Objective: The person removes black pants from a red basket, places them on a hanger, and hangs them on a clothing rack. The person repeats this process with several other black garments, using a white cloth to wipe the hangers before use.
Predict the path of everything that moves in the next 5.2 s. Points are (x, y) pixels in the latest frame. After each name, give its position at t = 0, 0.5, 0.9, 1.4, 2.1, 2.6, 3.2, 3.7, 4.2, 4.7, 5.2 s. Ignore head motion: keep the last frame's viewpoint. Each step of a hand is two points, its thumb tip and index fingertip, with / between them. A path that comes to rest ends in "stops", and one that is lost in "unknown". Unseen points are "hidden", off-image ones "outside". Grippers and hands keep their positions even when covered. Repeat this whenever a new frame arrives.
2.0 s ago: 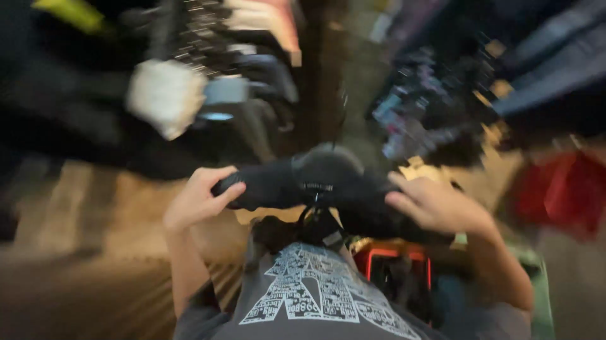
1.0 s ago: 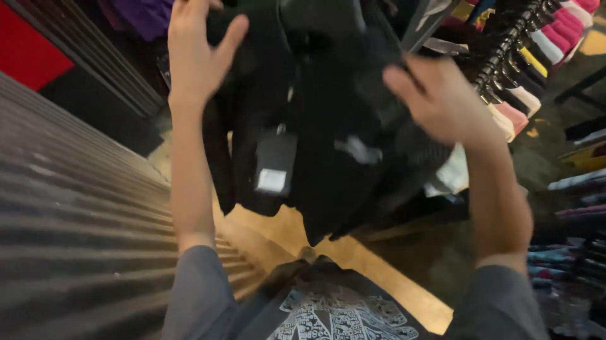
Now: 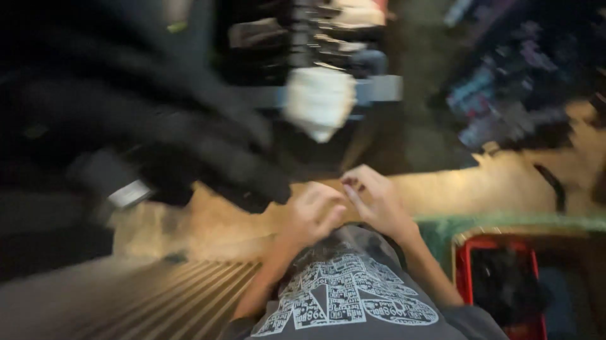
black plastic hanger: (551, 181) (551, 181) (551, 181) (551, 181) (551, 181) (551, 181) (534, 127) outside (574, 178) (489, 208) (385, 215)
left hand: (338, 201)/(333, 192) (489, 250)/(486, 248) (587, 265)/(583, 258) outside outside (568, 127)/(562, 125) (543, 130)/(537, 114) outside (581, 194)/(558, 186) (518, 222)/(501, 220) (392, 217)/(388, 212)
right hand: (345, 188)/(346, 179) (523, 282)/(528, 279) (586, 274)/(585, 268) outside outside (558, 129)/(564, 133) (535, 137)/(541, 133) outside outside (542, 203)/(543, 187) (392, 151)/(384, 131)

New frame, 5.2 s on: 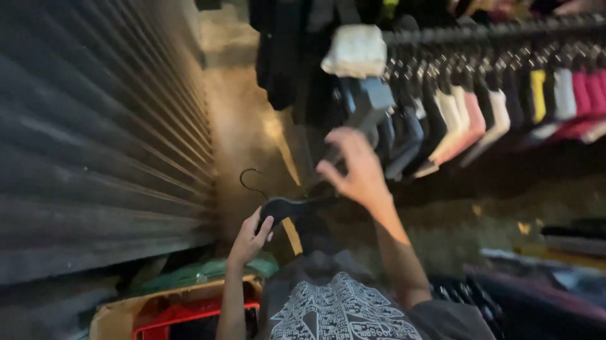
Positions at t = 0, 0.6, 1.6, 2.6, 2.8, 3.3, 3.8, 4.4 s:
black plastic hanger: (280, 208) (239, 101) (370, 146) (430, 138) (418, 147) (426, 127) (427, 124) (437, 131)
folded white cloth: (356, 52) (289, 30) (423, 153) (432, 162) (464, 161) (496, 164) (443, 173) (425, 163)
left hand: (272, 219)/(276, 211) (243, 135)/(249, 129) (363, 125)/(368, 139) (405, 117)/(411, 132) (400, 131)/(397, 141) (413, 108)/(410, 122) (422, 110)/(420, 121) (423, 118)/(428, 126)
right hand: (320, 166)/(330, 140) (311, 89)/(310, 41) (374, 142)/(395, 139) (376, 163)/(386, 157) (407, 151)/(424, 145) (437, 144)/(460, 143) (375, 158)/(395, 148) (356, 151)/(377, 139)

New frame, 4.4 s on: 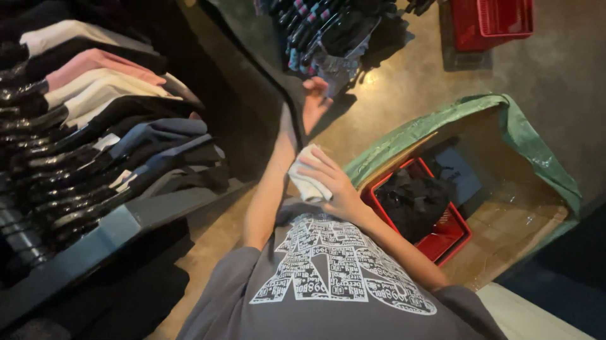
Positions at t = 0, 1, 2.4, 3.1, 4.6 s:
black plastic hanger: (294, 97) (336, 144) (270, 104) (226, 250) (391, 207)
folded white cloth: (311, 175) (308, 91) (306, 206) (36, 263) hidden
left hand: (292, 88)/(303, 85) (331, 126)/(345, 132) (247, 91)/(266, 88) (233, 253)/(240, 256) (393, 218)/(405, 207)
right hand: (308, 195)/(295, 169) (316, 97)/(305, 68) (332, 199)/(299, 183) (83, 271)/(8, 262) (379, 219)/(378, 217)

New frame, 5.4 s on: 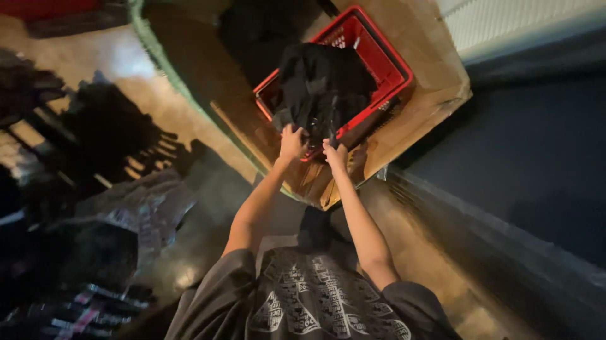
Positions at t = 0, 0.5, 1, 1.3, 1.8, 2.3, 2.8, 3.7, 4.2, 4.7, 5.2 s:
black plastic hanger: (332, 132) (338, 135) (286, 55) (172, 145) outside outside outside outside outside (173, 335) outside
black top with mesh panels: (320, 87) (312, 89) (218, 139) (110, 265) outside outside outside outside outside outside outside
left hand: (307, 142)/(303, 131) (294, 112)/(293, 114) (164, 157)/(152, 129) (77, 291)/(40, 284) (166, 318)/(165, 305) outside outside outside outside outside outside
right hand: (325, 142)/(325, 140) (328, 127)/(330, 139) (262, 73)/(273, 71) (158, 174)/(150, 153) outside outside outside outside outside (188, 338)/(189, 334) outside

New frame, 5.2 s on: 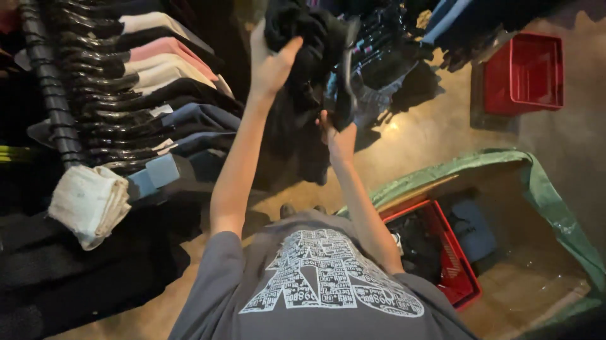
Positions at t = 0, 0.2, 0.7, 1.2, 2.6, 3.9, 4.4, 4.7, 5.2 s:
black plastic hanger: (343, 104) (340, 104) (431, 172) (358, 137) hidden hidden hidden hidden hidden
black top with mesh panels: (301, 76) (301, 71) (309, 73) (346, 114) (361, 109) (371, 149) (396, 143) (386, 132) (370, 115)
left hand: (295, 32)/(286, 13) (293, 25)/(283, 7) (317, 30)/(311, 16) (441, 152)/(466, 139) (321, 49)/(341, 28) (345, 68)/(368, 33) (379, 107)/(386, 100) (380, 124)/(363, 82) (356, 140)/(333, 124)
right hand: (321, 111)/(321, 114) (325, 110)/(327, 110) (416, 168)/(420, 159) (354, 138)/(360, 126) (389, 162)/(391, 152) (391, 206)/(391, 192) (375, 155)/(373, 139) (374, 152)/(371, 136) (390, 90)/(392, 58)

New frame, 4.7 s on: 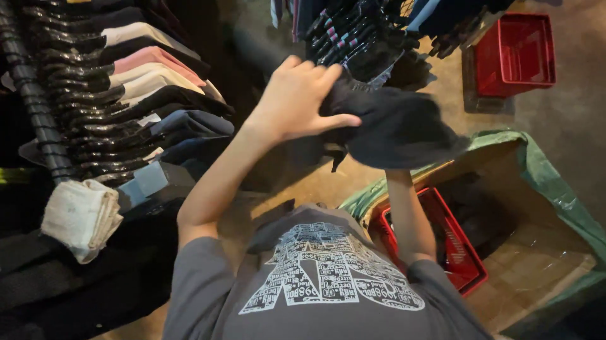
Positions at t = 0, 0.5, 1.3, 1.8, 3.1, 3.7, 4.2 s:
black plastic hanger: hidden hidden (298, 94) (239, 77) (352, 105) (368, 83) (313, 115)
black top with mesh panels: (365, 127) (346, 113) (274, 136) (268, 125) (307, 132) (325, 136) (314, 154)
left hand: (356, 123)/(334, 81) (335, 140)/(311, 125) (289, 110)/(271, 96) (238, 97)/(210, 80) (227, 101)/(229, 93) (284, 120)/(270, 98) (248, 178)/(232, 161)
right hand: (356, 148)/(352, 132) (362, 86)/(361, 54) (317, 168)/(316, 133) (354, 167)/(366, 141) (369, 116)/(373, 103) (386, 92)/(393, 81) (384, 150)/(379, 131)

